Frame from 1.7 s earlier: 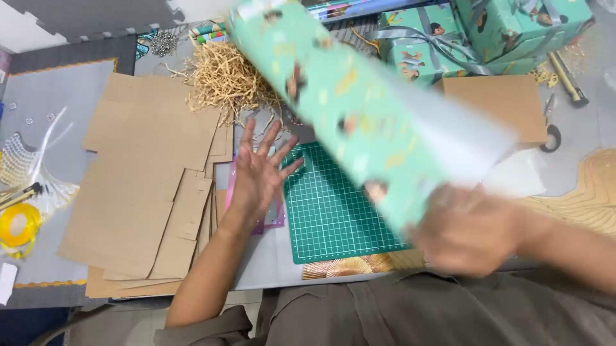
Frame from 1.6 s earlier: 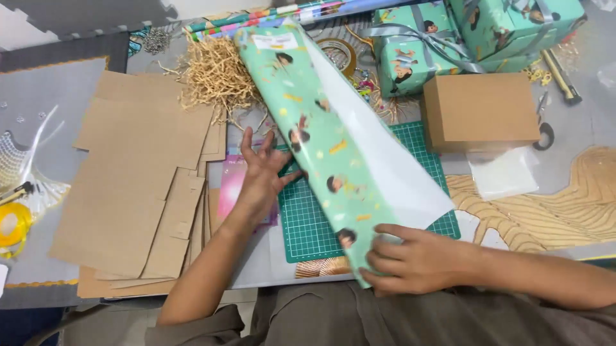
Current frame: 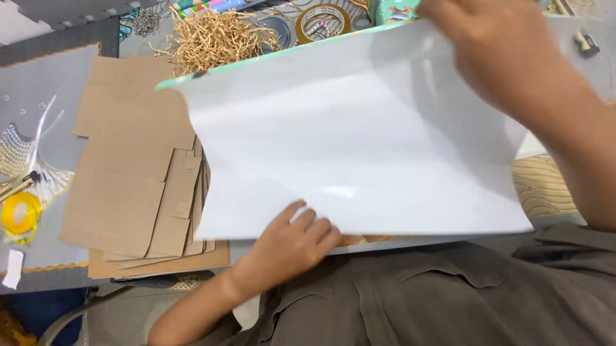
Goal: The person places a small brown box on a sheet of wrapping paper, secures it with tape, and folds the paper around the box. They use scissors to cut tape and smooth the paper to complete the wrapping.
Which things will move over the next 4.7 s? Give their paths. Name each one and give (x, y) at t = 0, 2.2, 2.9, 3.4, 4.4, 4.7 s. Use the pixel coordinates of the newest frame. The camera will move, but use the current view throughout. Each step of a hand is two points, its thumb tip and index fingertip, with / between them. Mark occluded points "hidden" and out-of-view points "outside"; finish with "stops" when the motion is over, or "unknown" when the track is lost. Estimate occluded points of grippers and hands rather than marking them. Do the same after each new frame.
green wrapping paper sheet with white back: (356, 139) (354, 157) (316, 85) (317, 76) (319, 86) (247, 104)
small brown cardboard box: hidden hidden (364, 107) (331, 126) (334, 139) (293, 152)
left hand: (320, 221)/(328, 228) (336, 87)/(327, 58) (216, 54)/(220, 51) (259, 100)/(234, 77) (242, 110)/(230, 78) (194, 137)/(200, 118)

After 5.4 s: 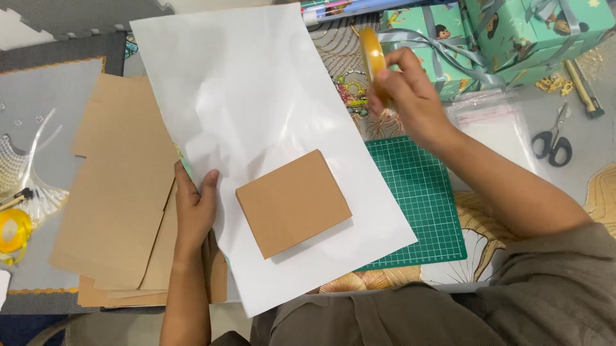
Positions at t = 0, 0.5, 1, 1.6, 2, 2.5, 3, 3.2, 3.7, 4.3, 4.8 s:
green wrapping paper sheet with white back: (274, 149) (318, 138) (296, 136) (337, 123) (341, 138) (338, 139) (338, 132) stops
roll of yellowish clear tape: (375, 65) (478, 131) (476, 133) (476, 133) (476, 133) (476, 133) (476, 133) (476, 133) (476, 134) (513, 99) (549, 118)
left hand: (213, 172)/(199, 157) (256, 151)/(242, 128) (237, 165)/(222, 142) (262, 128)/(250, 114) (265, 140)/(242, 112) (265, 137)/(244, 109) (259, 137)/(245, 113) (257, 135)/(244, 114) (324, 205)/(321, 176) (338, 246)/(351, 210) (368, 239)/(373, 210)
right hand: (374, 80)/(375, 79) (436, 155)/(453, 136) (379, 139)/(384, 117) (420, 119)/(415, 105) (461, 95)/(465, 80) (498, 76)/(580, 31) (547, 84)/(557, 96) (485, 134)/(498, 125) (485, 155)/(472, 147) (525, 127)/(526, 109) (529, 155)/(535, 131)

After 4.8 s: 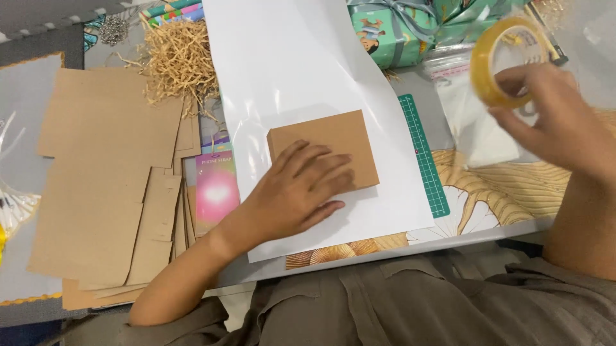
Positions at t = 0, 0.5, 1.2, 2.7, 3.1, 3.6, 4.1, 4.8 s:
roll of yellowish clear tape: (510, 62) (452, 111) (450, 120) (452, 116) (516, 60) (523, 67) (488, 88) outside
clear plastic bag: (474, 111) (461, 135) (467, 129) (471, 136) (466, 134) (485, 121) (512, 113) (474, 120)
left hand: (346, 201)/(348, 171) (380, 76)/(384, 72) (369, 53)/(403, 24) (411, 154)/(441, 135) (403, 173)/(420, 177) (471, 187)/(475, 142) (472, 135)/(499, 135) (451, 134)/(481, 126)
right hand: (495, 103)/(499, 79) (454, 138)/(443, 120) (464, 32)/outside (458, 138)/(463, 117) (541, 87)/(525, 83) (561, 99)/(549, 88) (520, 113)/(506, 103) outside

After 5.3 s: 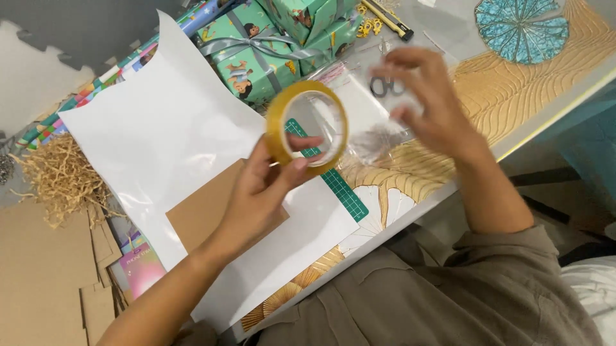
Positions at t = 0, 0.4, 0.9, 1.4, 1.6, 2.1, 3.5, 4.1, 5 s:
roll of yellowish clear tape: (307, 128) (205, 177) (218, 187) (222, 184) (226, 185) (219, 187) (220, 185) (207, 212) (205, 208)
clear plastic bag: (385, 115) (409, 82) (397, 84) (411, 79) (366, 104) (337, 108) (251, 159) stops
left hand: (303, 164)/(308, 148) (209, 215)/(207, 194) (218, 222)/(220, 202) (226, 219)/(226, 199) (229, 218)/(230, 199) (227, 220)/(225, 200) (226, 204)/(222, 204) (226, 247)/(220, 228) (203, 231)/(207, 220)
right hand: (386, 135)/(374, 97) (432, 74)/(448, 62) (394, 54)/(401, 34) (407, 66)/(413, 34) (367, 86)/(367, 76) (321, 134)/(320, 99) (228, 172)/(209, 168) (230, 198)/(209, 192) (228, 235)/(199, 213)

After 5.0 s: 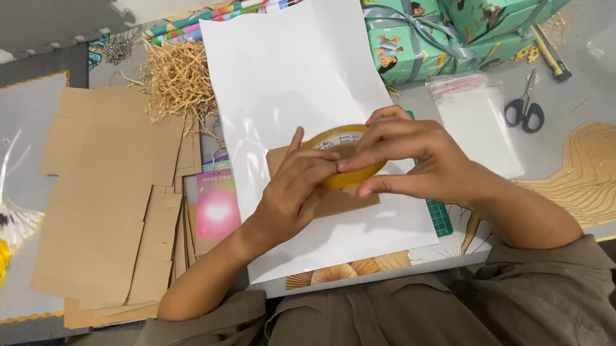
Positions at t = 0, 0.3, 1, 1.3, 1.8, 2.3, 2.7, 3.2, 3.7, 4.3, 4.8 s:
roll of yellowish clear tape: (345, 157) (332, 152) (309, 136) (310, 125) (349, 128) (333, 143) (334, 142) (330, 146) (332, 172) stops
left hand: (325, 177)/(337, 169) (302, 165)/(311, 158) (267, 133)/(287, 129) (276, 135)/(298, 133) (333, 182)/(306, 127) (355, 194)/(339, 166) (352, 195)/(340, 168) (344, 192)/(336, 177) (331, 206)/(322, 196) stops
right hand: (359, 191)/(345, 158) (377, 159)/(356, 141) (350, 159)/(327, 153) (342, 163)/(320, 152) (374, 132)/(347, 132) (350, 153)/(327, 135) (349, 165)/(329, 140) (362, 161)/(355, 109) (364, 184)/(352, 177) (362, 185)/(358, 180) (363, 185)/(360, 178)

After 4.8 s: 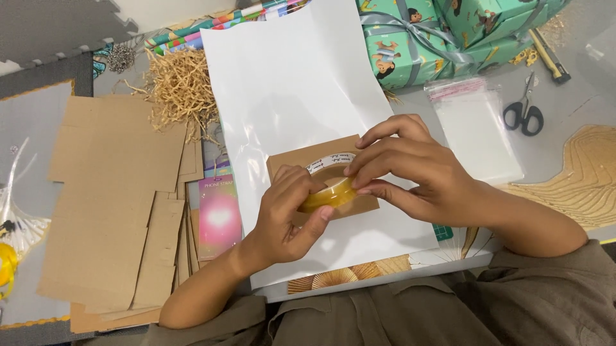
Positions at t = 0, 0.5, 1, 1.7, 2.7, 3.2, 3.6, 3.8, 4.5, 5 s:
roll of yellowish clear tape: (330, 183) (332, 185) (320, 153) (319, 144) (321, 145) (321, 144) (322, 146) (320, 146) (318, 132) (318, 135)
left hand: (329, 208)/(321, 202) (336, 206)/(329, 201) (322, 173)/(318, 167) (328, 168)/(325, 154) (325, 165)/(324, 154) (323, 165)/(323, 155) (326, 167)/(325, 156) (328, 167)/(324, 154) (321, 162)/(322, 149) (325, 166)/(324, 150)
right hand: (359, 192)/(356, 184) (364, 176)/(361, 184) (347, 152)/(338, 143) (341, 147)/(344, 149) (343, 134)/(348, 136) (344, 137)/(343, 136) (341, 143)/(349, 144) (342, 141)/(346, 144) (350, 129)/(343, 124) (340, 140)/(337, 135)

